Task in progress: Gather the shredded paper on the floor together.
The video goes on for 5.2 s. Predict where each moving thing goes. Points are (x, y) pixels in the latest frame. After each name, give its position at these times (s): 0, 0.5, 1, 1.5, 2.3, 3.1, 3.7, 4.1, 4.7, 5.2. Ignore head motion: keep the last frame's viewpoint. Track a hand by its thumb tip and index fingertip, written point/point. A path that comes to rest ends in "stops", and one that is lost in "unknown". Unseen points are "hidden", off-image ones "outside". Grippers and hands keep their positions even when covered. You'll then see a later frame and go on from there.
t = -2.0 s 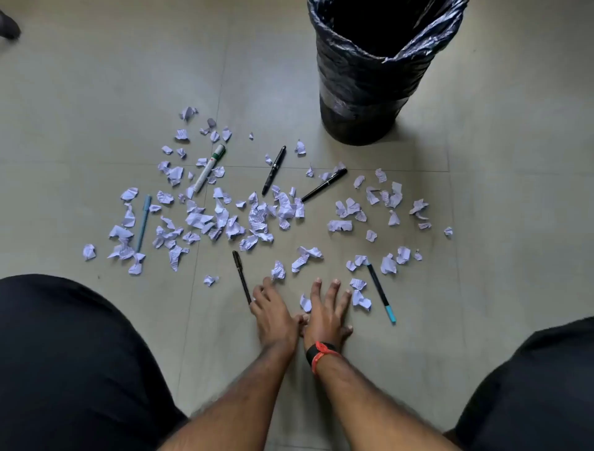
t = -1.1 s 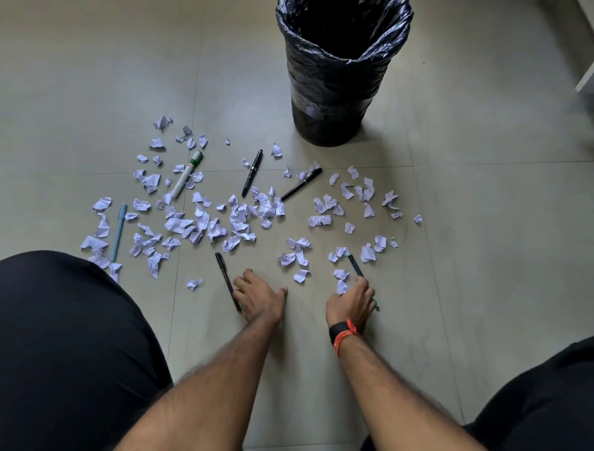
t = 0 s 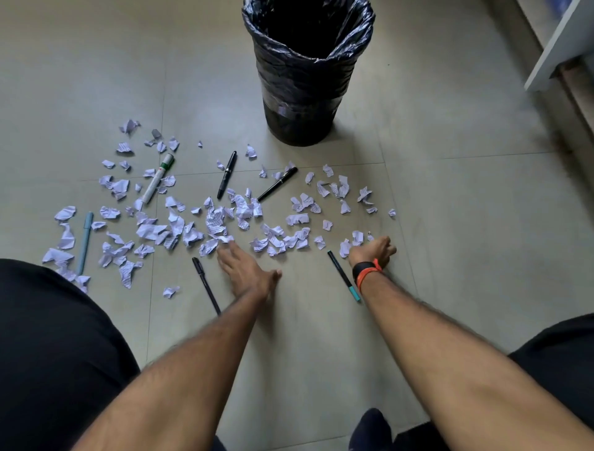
shredded white paper scraps: (219, 221) (220, 218) (218, 218) (218, 216) (216, 218) (214, 219) (215, 220) (215, 218) (215, 221) (256, 221)
thick black pen: (278, 184) (278, 184) (278, 184) (278, 184) (278, 184) (312, 184) (321, 180) stops
left hand: (281, 268)/(229, 245) (297, 274)/(236, 236) (301, 274)/(237, 233) (299, 273)/(237, 235) (297, 273)/(234, 234) stops
right hand: (352, 248)/(373, 243) (344, 222)/(359, 212) (355, 213)/(351, 201) (327, 199)/(314, 188) (316, 192)/(301, 185) (321, 182)/(318, 179) (282, 180)/(269, 179) (262, 171)/(247, 171) (260, 206)/(238, 204) (339, 233)/(350, 219)

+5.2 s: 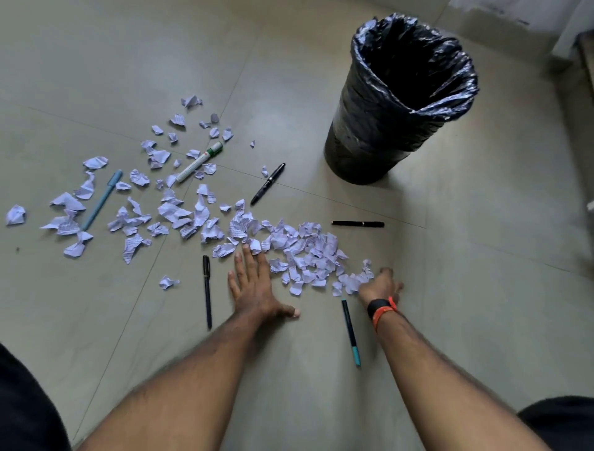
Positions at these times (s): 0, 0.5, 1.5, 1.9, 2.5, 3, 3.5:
shredded white paper scraps: (283, 242) (288, 245) (250, 235) (248, 238) (243, 232) stops
slim black capped pen: (208, 292) (208, 292) (208, 292) (207, 276) (218, 290) (221, 323) (221, 323)
left hand: (302, 312)/(255, 250) (280, 318)/(239, 260) (278, 315)/(236, 259) (251, 289)/(232, 264) (208, 319)/(210, 289) (175, 291)/(150, 280) (202, 271)/(159, 252)
right hand: (361, 284)/(376, 273) (345, 263)/(361, 250) (303, 243)/(316, 224) (299, 240)/(313, 215) (268, 273)/(289, 240) (266, 298)/(296, 272) (294, 249)/(304, 234)

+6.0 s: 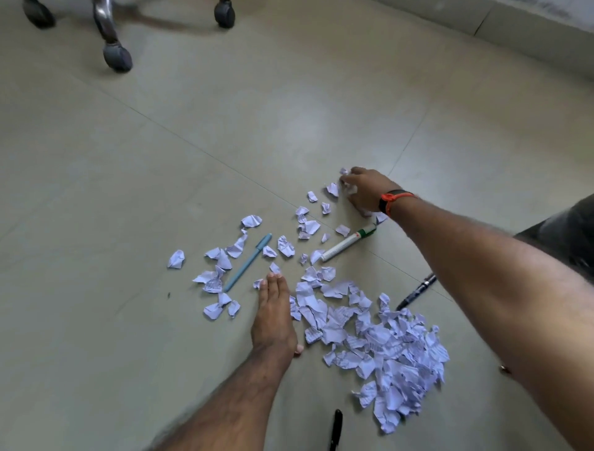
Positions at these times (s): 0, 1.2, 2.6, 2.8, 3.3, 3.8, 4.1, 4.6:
shredded white paper scraps: (381, 344) (383, 344) (377, 347) (374, 344) (368, 352) (381, 342) (364, 341) (354, 341)
left hand: (304, 341)/(273, 273) (300, 339)/(275, 272) (293, 332)/(274, 271) (294, 334)/(274, 272) (294, 337)/(273, 271) (296, 337)/(274, 270) (294, 335)/(273, 269) (294, 326)/(271, 267)
right hand: (353, 194)/(344, 183) (398, 226)/(376, 214) (398, 285)/(380, 267) (392, 286)/(375, 259) (375, 280)/(355, 257) (340, 183)/(345, 173) (304, 226)/(286, 222) (296, 251)/(278, 239)

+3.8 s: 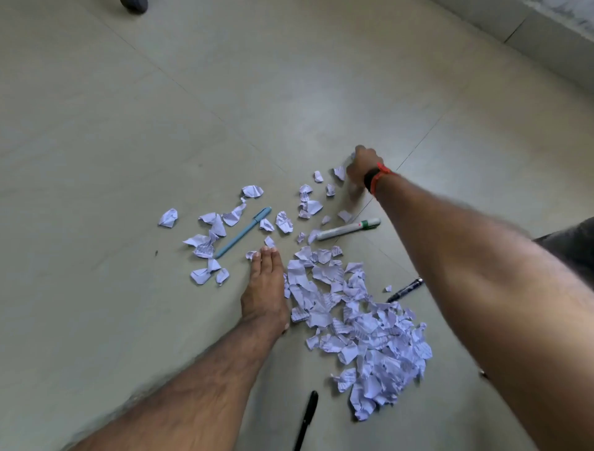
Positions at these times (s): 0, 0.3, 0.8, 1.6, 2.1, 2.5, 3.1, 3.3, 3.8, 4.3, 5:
shredded white paper scraps: (367, 333) (352, 328) (341, 327) (327, 323) (306, 318) (307, 310) (253, 291) (301, 282) (272, 302) (350, 307) (322, 338)
white marker with green cap: (348, 229) (348, 229) (348, 229) (348, 229) (331, 226) stops
light blue pen: (242, 233) (242, 233) (242, 233) (242, 233) (242, 233) (242, 234) (260, 230) stops
left hand: (283, 315)/(270, 244) (282, 312)/(270, 242) (283, 302)/(269, 240) (261, 274)/(258, 276) (229, 281)/(229, 264) (164, 254)/(170, 223) (180, 300)/(138, 240) (175, 294)/(140, 243) (194, 261)/(186, 240) (207, 299)/(177, 284) (286, 306)/(266, 274)
right hand: (351, 167)/(357, 158) (308, 204)/(290, 198) (296, 228)/(279, 214) (312, 227)/(297, 214) (292, 252)/(271, 225) (281, 229)/(258, 212) (207, 223)/(188, 205) (185, 268)/(181, 250) (281, 250)/(262, 229) (252, 277)/(256, 263) (317, 286)/(313, 275)

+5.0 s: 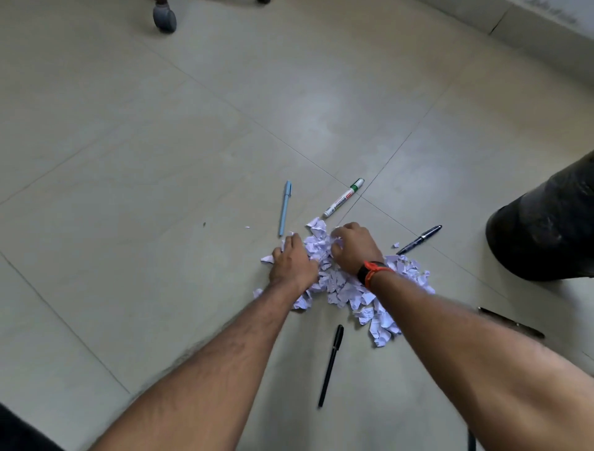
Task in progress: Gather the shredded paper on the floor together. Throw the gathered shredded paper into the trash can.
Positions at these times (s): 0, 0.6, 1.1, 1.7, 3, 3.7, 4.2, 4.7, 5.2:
shredded white paper scraps: (343, 284) (336, 285) (338, 292) (356, 283) (350, 281) (352, 278) (356, 274) (495, 216) outside
left hand: (313, 258)/(294, 236) (298, 276)/(273, 259) (305, 285)/(284, 270) (346, 268)/(316, 241) (321, 277)/(299, 259) (348, 296)/(346, 257) (340, 267)/(349, 260) (463, 196)/(446, 195) outside
right hand: (336, 243)/(332, 236) (335, 244)/(321, 230) (323, 251)/(313, 244) (420, 279)/(418, 256) (405, 290)/(429, 280) (370, 307)/(387, 281) (395, 291)/(392, 288) (527, 231)/(530, 224) outside

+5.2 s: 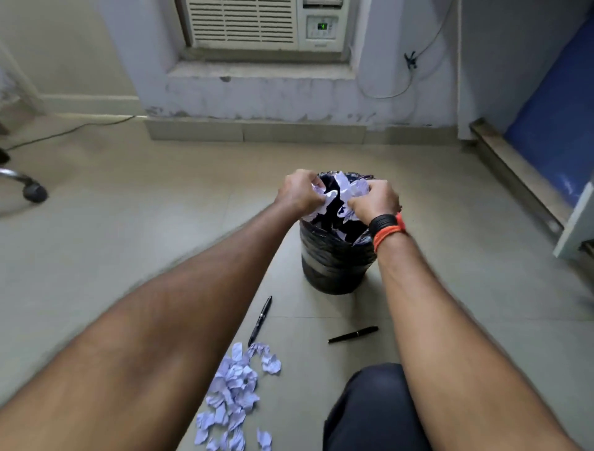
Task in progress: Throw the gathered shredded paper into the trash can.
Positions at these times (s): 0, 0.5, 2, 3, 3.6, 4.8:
shredded white paper scraps: (342, 197) (226, 385) (218, 400) (214, 395) (318, 189) (222, 430)
left hand: (321, 198)/(324, 191) (295, 203)/(303, 194) (217, 414)/(202, 357) (185, 392)/(189, 379) (246, 249)/(238, 251) (275, 308)/(274, 297)
right hand: (354, 200)/(357, 204) (327, 203)/(322, 192) (220, 421)/(226, 352) (231, 363)/(226, 356) (325, 195)/(326, 182) (313, 300)/(309, 298)

